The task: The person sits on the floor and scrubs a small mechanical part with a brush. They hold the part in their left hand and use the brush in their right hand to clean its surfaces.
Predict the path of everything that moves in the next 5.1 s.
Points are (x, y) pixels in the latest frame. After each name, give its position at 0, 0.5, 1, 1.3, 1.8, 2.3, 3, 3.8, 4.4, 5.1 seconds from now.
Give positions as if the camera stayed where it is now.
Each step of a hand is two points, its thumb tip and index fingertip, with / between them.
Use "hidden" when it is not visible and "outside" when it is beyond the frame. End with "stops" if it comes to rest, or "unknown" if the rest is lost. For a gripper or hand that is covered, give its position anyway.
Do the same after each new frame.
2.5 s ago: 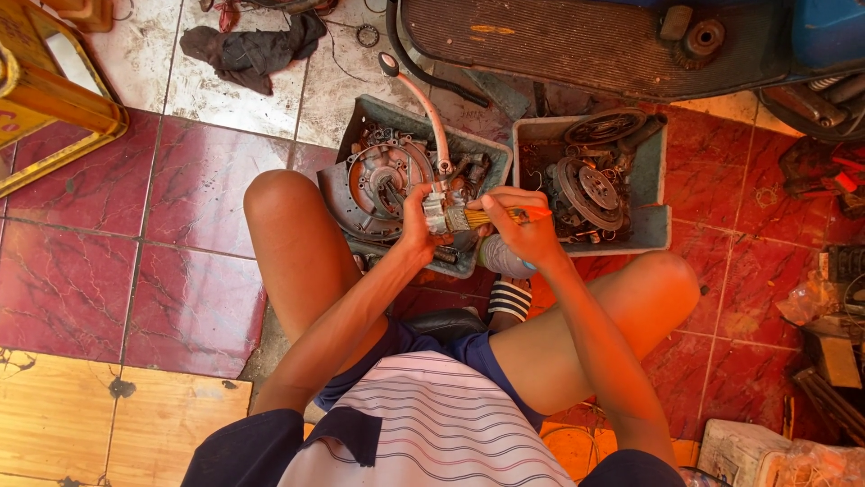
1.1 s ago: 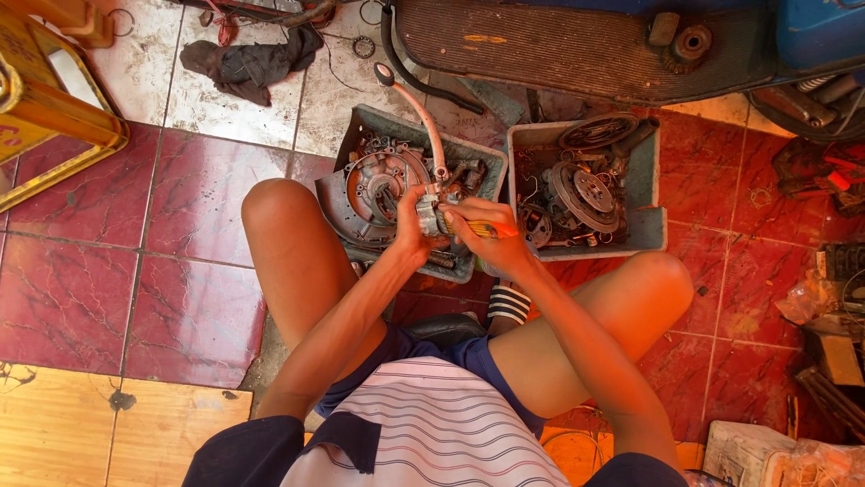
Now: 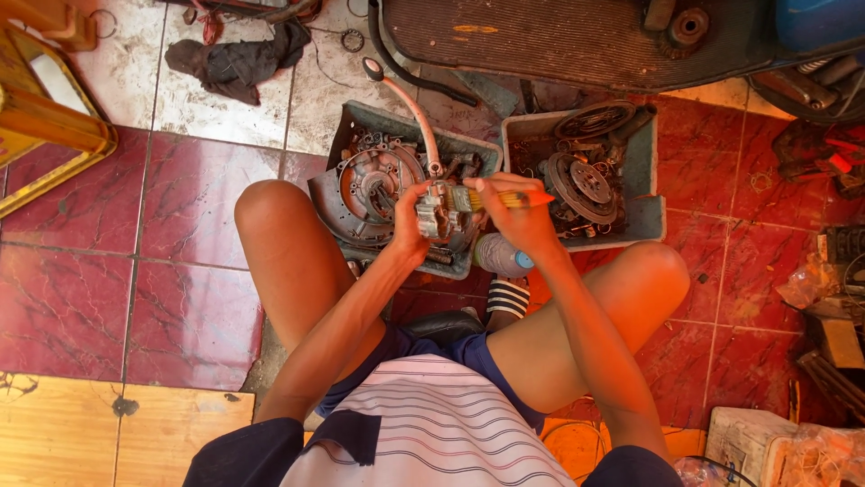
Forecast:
yellow paintbrush with orange tip: (496, 199) (490, 205) (486, 204) (490, 205) (487, 200) (490, 204) (486, 204) (480, 214) (471, 224) (471, 223)
left hand: (438, 172)/(430, 182) (435, 173)/(442, 182) (427, 178)/(439, 186) (431, 178)/(439, 188) (429, 178)/(429, 189) (433, 177)/(432, 192) (431, 174)/(431, 193) (421, 181)/(433, 191) (423, 184)/(426, 197) (421, 174)/(414, 190)
right hand: (476, 183)/(466, 192) (470, 181)/(467, 206) (464, 185)/(462, 210) (477, 178)/(465, 199) (474, 179)/(467, 201) (478, 178)/(465, 191) (460, 183)/(467, 215) (458, 194)/(457, 213) (442, 217)/(435, 220) (451, 209)/(451, 233)

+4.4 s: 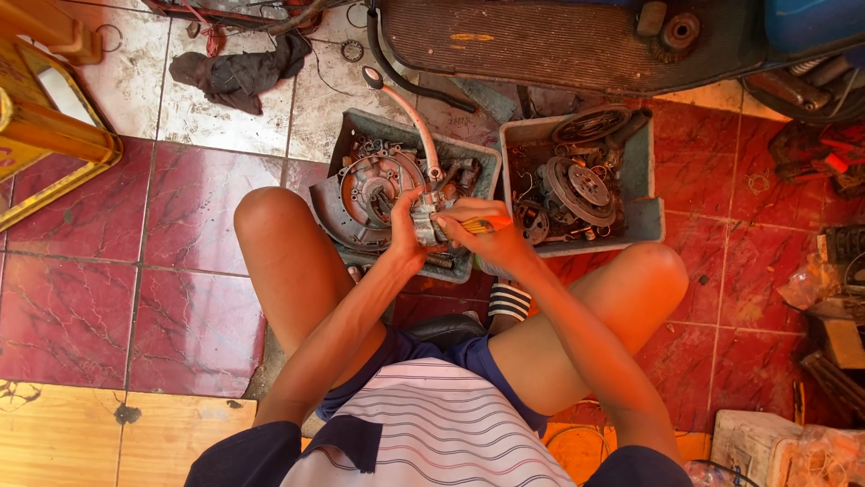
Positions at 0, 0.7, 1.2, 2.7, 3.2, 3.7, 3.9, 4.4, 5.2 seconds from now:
small silver metal carburetor: (428, 221) (424, 215) (428, 218) (434, 219) (430, 209) (432, 215) (431, 213) (428, 208) (425, 199)
yellow paintbrush with orange tip: (470, 226) (471, 226) (469, 225) (469, 226) (460, 231) (451, 235) (449, 243) (440, 243) (502, 212)
left hand: (423, 188)/(426, 201) (420, 178)/(414, 194) (426, 185)/(424, 198) (426, 195)/(432, 210) (417, 189)/(432, 202) (425, 196)/(437, 206) (420, 198)/(435, 205) (412, 190)/(430, 196) (403, 188)/(431, 184)
right hand: (442, 220)/(435, 222) (451, 212)/(451, 236) (449, 212)/(452, 240) (453, 202)/(463, 233) (437, 212)/(455, 238) (435, 218)/(454, 239) (429, 228)/(452, 246) (426, 234)/(448, 250) (495, 191)/(487, 218)

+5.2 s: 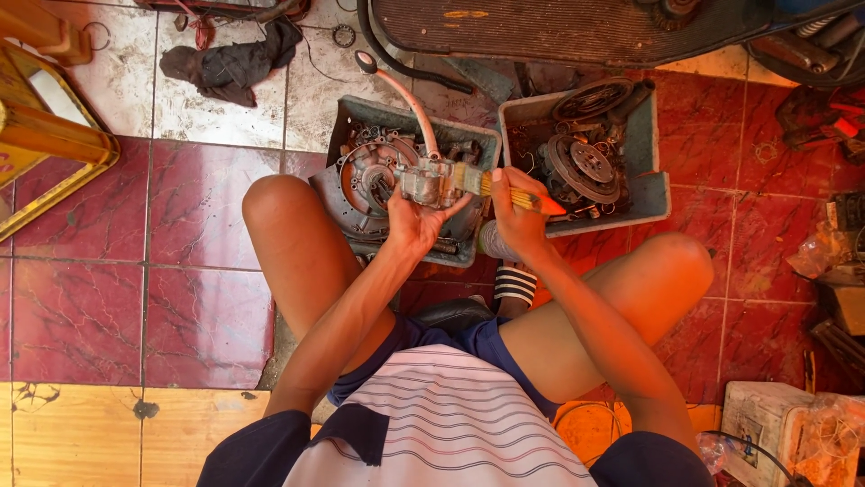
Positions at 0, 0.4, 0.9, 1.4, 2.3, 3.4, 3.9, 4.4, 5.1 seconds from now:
small silver metal carburetor: (426, 184) (431, 180) (447, 189) (456, 204) (452, 209) (456, 219) (449, 215) stops
yellow paintbrush with orange tip: (504, 192) (501, 191) (520, 178) (500, 179) (493, 182) (478, 185) (489, 182) stops
left hand: (403, 174)/(430, 168) (407, 168)/(433, 162) (424, 161)/(448, 164) (442, 168)/(457, 176) (431, 167)/(455, 177) (440, 176)/(454, 198) (432, 173)/(450, 188) (427, 172)/(447, 188) (424, 171)/(446, 183)
right hand: (496, 171)/(489, 200) (493, 167)/(488, 199) (511, 151)/(505, 186) (494, 156)/(494, 189) (481, 158)/(491, 197) (468, 176)/(485, 211) (482, 168)/(497, 193) stops

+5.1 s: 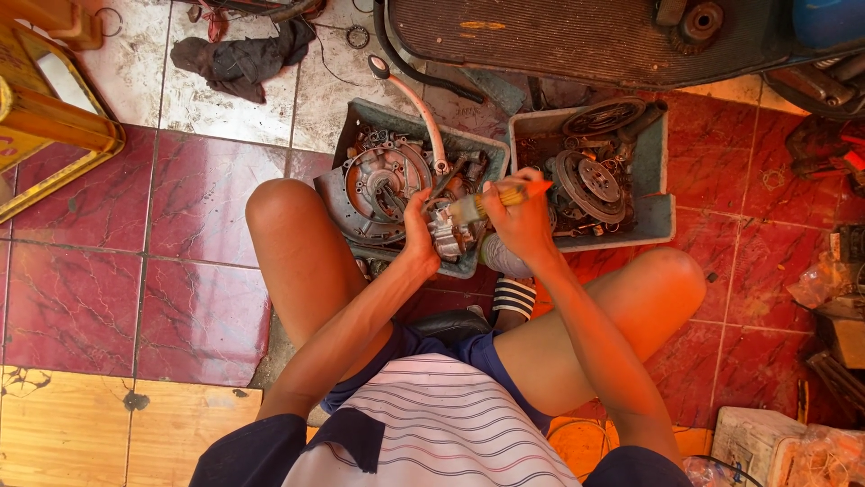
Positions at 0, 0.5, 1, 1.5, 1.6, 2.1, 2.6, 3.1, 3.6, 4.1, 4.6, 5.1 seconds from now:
small silver metal carburetor: (449, 230) (449, 230) (452, 229) (447, 227) (449, 225) (440, 220) (429, 216) (428, 217) (435, 215) (443, 217) (443, 225) (430, 230)
yellow paintbrush with orange tip: (496, 200) (502, 195) (495, 203) (502, 197) (497, 199) (510, 194) (507, 197) (495, 207) (510, 220) (507, 267) (506, 283) (496, 267)
left hand: (430, 186)/(452, 198) (431, 187)/(454, 198) (437, 187)/(458, 198) (428, 181)/(450, 189) (428, 182)/(454, 191) (418, 183)/(446, 190) (410, 178)/(426, 188) (410, 180)/(430, 194) (414, 187)/(434, 196) (424, 196)/(448, 197) (419, 208)/(441, 215) (402, 208)/(431, 202)
right hand: (490, 182)/(500, 216) (493, 181)/(502, 211) (484, 183)/(493, 213) (492, 189)/(497, 217) (491, 184)/(501, 201) (503, 178)/(503, 204) (496, 182)/(497, 210) (488, 191)/(492, 214) (485, 205)/(486, 228) (485, 249)/(489, 265) (487, 270)/(482, 277) (477, 249)/(479, 264)

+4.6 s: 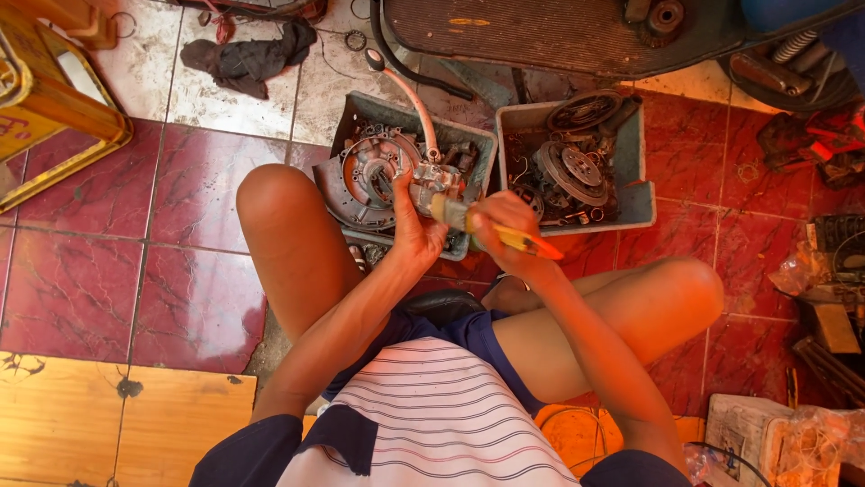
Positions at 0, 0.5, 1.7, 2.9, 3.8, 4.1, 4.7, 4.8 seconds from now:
small silver metal carburetor: (434, 187) (422, 194) (438, 182) (447, 195) (447, 195) (450, 195) (461, 211) (461, 210)
yellow paintbrush with orange tip: (492, 229) (482, 217) (512, 185) (505, 169) (513, 156) (515, 153) (535, 145) (542, 146)
left hand: (411, 166)/(432, 180) (396, 170)/(423, 170) (420, 150)/(425, 169) (444, 167)/(450, 162) (445, 167)/(450, 168) (447, 168)/(453, 170) (455, 184)/(471, 167) (454, 184)/(475, 169)
right hand: (474, 215)/(470, 226) (464, 198)/(467, 217) (496, 164)/(493, 186) (477, 150)/(468, 146) (489, 138)/(479, 140) (494, 131)/(480, 147) (522, 124)/(502, 135) (531, 119)/(512, 129)

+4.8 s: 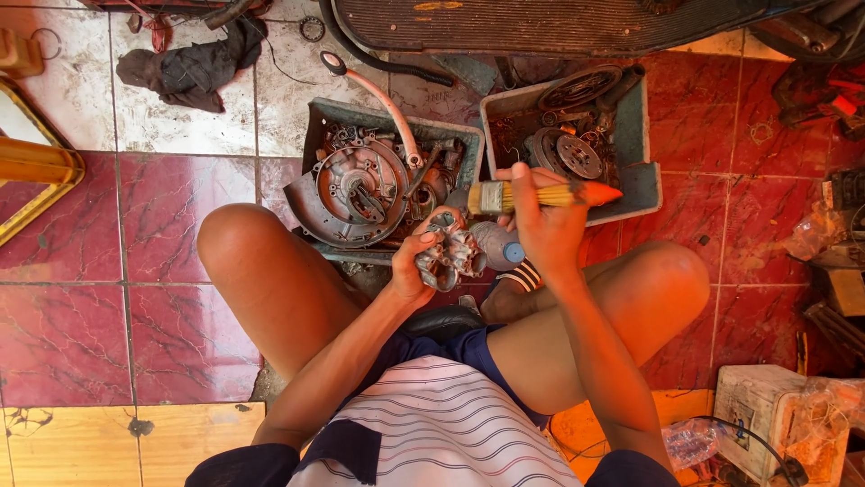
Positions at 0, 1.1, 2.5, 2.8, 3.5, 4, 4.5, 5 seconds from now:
small silver metal carburetor: (447, 253) (443, 252) (431, 226) (431, 223) (427, 222) (426, 226) (429, 226) (422, 222)
yellow paintbrush with orange tip: (532, 196) (530, 227) (479, 265) (462, 260) (468, 252) (472, 243) (474, 240) (497, 227)
left hand: (437, 227)/(459, 203) (421, 226)/(459, 188) (412, 206)/(439, 183) (413, 207)/(429, 193) (406, 201)/(415, 187) (408, 207)/(418, 191) (412, 205)/(420, 191) (403, 202)/(418, 190)
right hand: (517, 168)/(496, 174) (510, 198)/(486, 198) (441, 250)/(426, 248) (426, 246)/(417, 240) (433, 242)/(423, 240) (440, 231)/(435, 253) (446, 229)/(442, 250) (491, 205)/(473, 208)

